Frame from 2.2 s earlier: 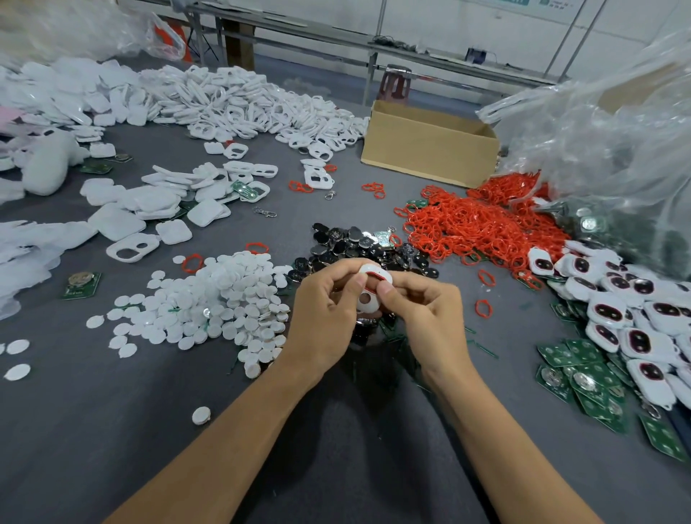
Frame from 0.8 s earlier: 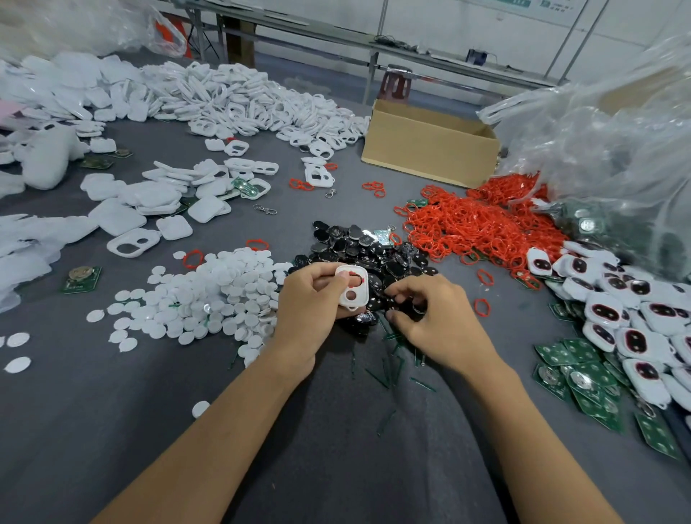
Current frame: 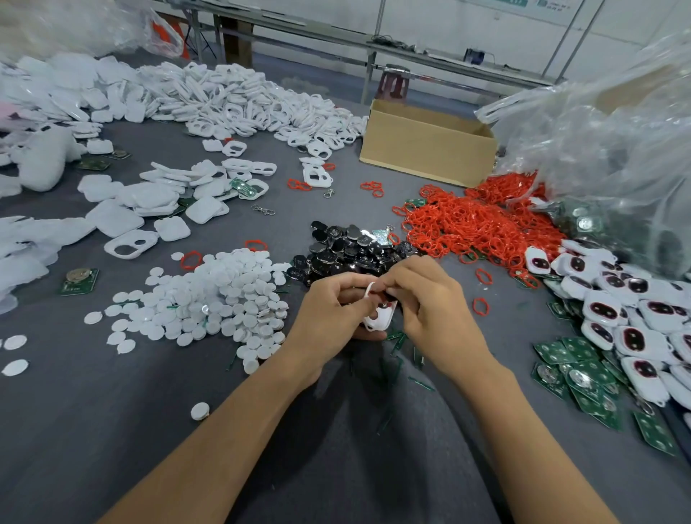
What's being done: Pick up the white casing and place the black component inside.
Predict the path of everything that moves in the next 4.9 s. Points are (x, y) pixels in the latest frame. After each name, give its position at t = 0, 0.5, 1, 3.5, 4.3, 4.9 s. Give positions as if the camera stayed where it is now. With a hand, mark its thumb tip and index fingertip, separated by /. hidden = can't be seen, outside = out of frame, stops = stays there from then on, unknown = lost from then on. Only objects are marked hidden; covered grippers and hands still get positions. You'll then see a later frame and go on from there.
white casing front shell: (379, 310) (370, 301) (357, 293) hidden (358, 285) (361, 291)
black oval component: (390, 287) (376, 288) (358, 281) hidden (350, 279) (354, 285)
left hand: (378, 298)/(389, 284) (374, 299)/(387, 283) (359, 285)/(368, 277) (328, 313)/(352, 287) (354, 282)/(361, 271) (358, 289)/(365, 276)
right hand: (397, 285)/(380, 288) (386, 291)/(379, 284) (373, 289)/(365, 279) (309, 249)/(295, 251) (368, 283)/(366, 279) (367, 290)/(366, 286)

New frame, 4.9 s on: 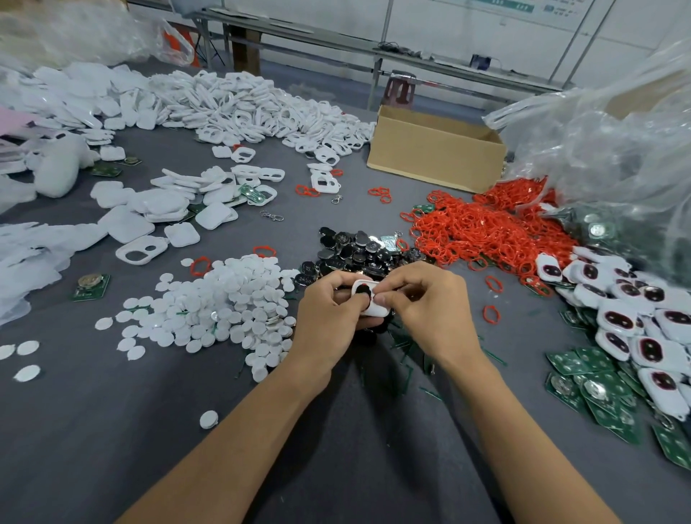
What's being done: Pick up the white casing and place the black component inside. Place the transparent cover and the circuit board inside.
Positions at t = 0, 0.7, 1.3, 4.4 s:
left hand: (367, 296)/(374, 283) (373, 303)/(378, 290) (371, 305)/(374, 288) (385, 303)/(371, 280)
right hand: (376, 298)/(376, 293) (375, 308)/(379, 296) (376, 295)/(370, 289) (310, 234)/(308, 199)

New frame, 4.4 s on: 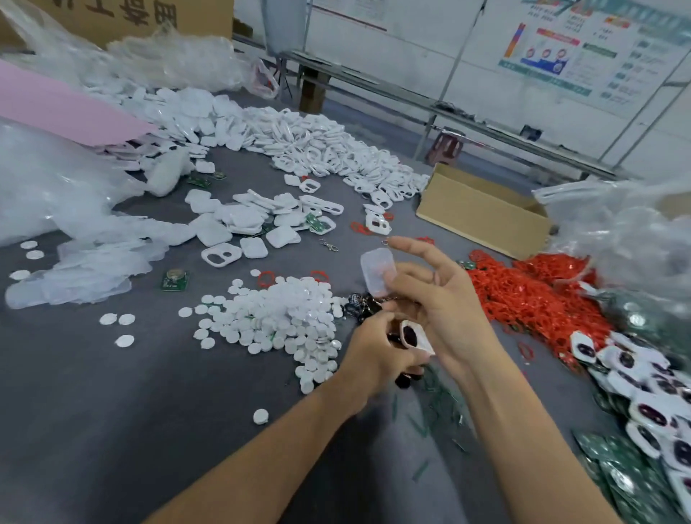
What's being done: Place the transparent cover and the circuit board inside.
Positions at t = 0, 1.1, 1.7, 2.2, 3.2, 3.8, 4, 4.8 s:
white casing front shell: (416, 338) (420, 337) (426, 340) (413, 331) (405, 333) (411, 337) (411, 336) (400, 333)
transparent cover: (378, 271) (421, 332) (423, 335) (414, 327) (405, 332) (410, 337) (410, 336) hidden
green circuit board: (600, 446) (600, 446) (600, 446) (600, 446) (600, 446) (599, 439) (599, 437) (418, 330)
left hand: (426, 347)/(414, 323) (430, 354)/(423, 320) (432, 358)/(429, 321) (407, 320)/(415, 315) (401, 328)/(409, 321) (402, 334)/(413, 326) (401, 332)/(412, 325) (393, 316)/(416, 321)
right hand: (382, 274)/(385, 245) (425, 322)/(419, 310) (426, 322)/(423, 317) (430, 321)/(420, 299) (412, 325)/(412, 327) (599, 463)/(576, 428) (591, 449)/(591, 437) (415, 335)/(419, 337)

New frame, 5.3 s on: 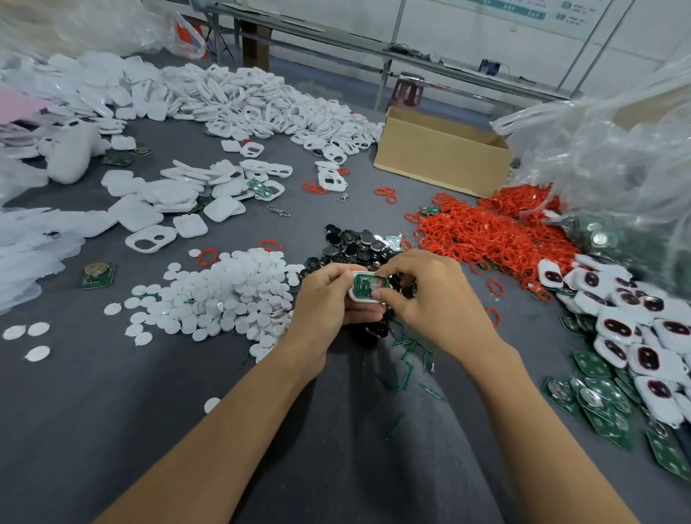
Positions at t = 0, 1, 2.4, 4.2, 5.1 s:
white back cover: (190, 225) (190, 225) (190, 225) (190, 225) (233, 223)
left hand: (348, 273)/(370, 275) (347, 273)/(373, 276) (360, 284)/(373, 275) unknown
right hand: (373, 288)/(376, 273) (374, 288)/(377, 277) (371, 289)/(375, 274) (218, 239)/(208, 232) (198, 220)/(201, 223)

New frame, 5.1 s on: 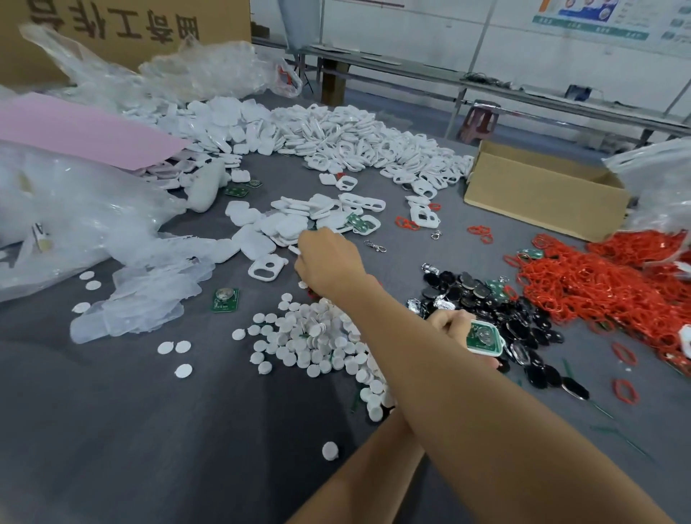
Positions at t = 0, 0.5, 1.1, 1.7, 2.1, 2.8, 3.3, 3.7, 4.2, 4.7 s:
white casing front shell: hidden hidden (474, 333) (476, 335) (476, 340) (475, 337) (482, 345) (477, 332) stops
white back cover: (351, 263) (393, 268) (496, 300) (497, 310) (479, 329) (477, 328) (484, 338) (479, 325) stops
right hand: (309, 254)/(313, 257) (400, 278)/(391, 254) (510, 314)/(498, 276) (510, 320)/(500, 297) (496, 329)/(481, 309) (484, 324)/(473, 318) (488, 337)/(484, 338) (486, 327)/(479, 307) (490, 313)/(486, 312) (490, 302)/(486, 320)

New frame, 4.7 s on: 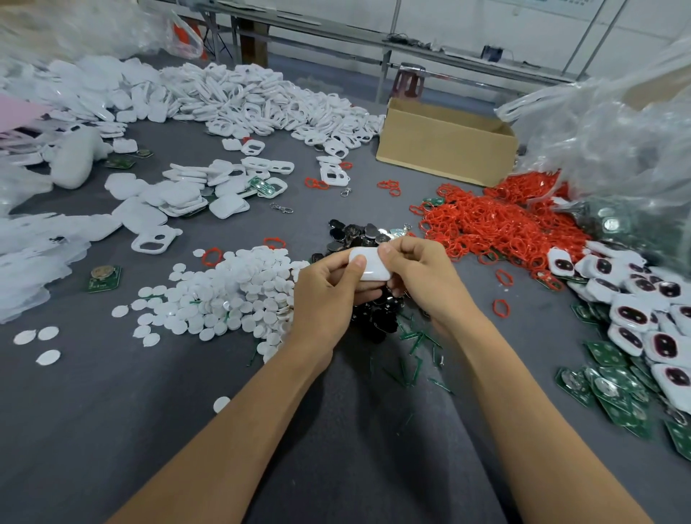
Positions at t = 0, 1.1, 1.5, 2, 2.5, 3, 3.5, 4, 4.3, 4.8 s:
white casing front shell: (369, 270) (367, 266) (371, 267) (367, 266) (367, 271) (367, 264) (358, 264) (372, 261) (368, 261) (348, 258)
white back cover: (369, 264) hidden hidden hidden hidden hidden hidden hidden hidden (345, 259)
left hand: (359, 258)/(371, 248) (348, 256)/(361, 242) (353, 259)/(367, 243) (348, 258)/(361, 243) (360, 265)/(362, 251) (363, 272)/(359, 243) (357, 278)/(354, 255) (356, 271)/(366, 246) (353, 269)/(362, 248) (341, 243)/(366, 262)
right hand: (378, 245)/(374, 262) (367, 276)/(357, 256) (371, 279)/(361, 255) (370, 281)/(354, 253) (371, 261)/(362, 259) (372, 254)/(362, 249) (355, 281)/(351, 261) (369, 275)/(361, 253) (367, 273)/(360, 255) (369, 276)/(339, 258)

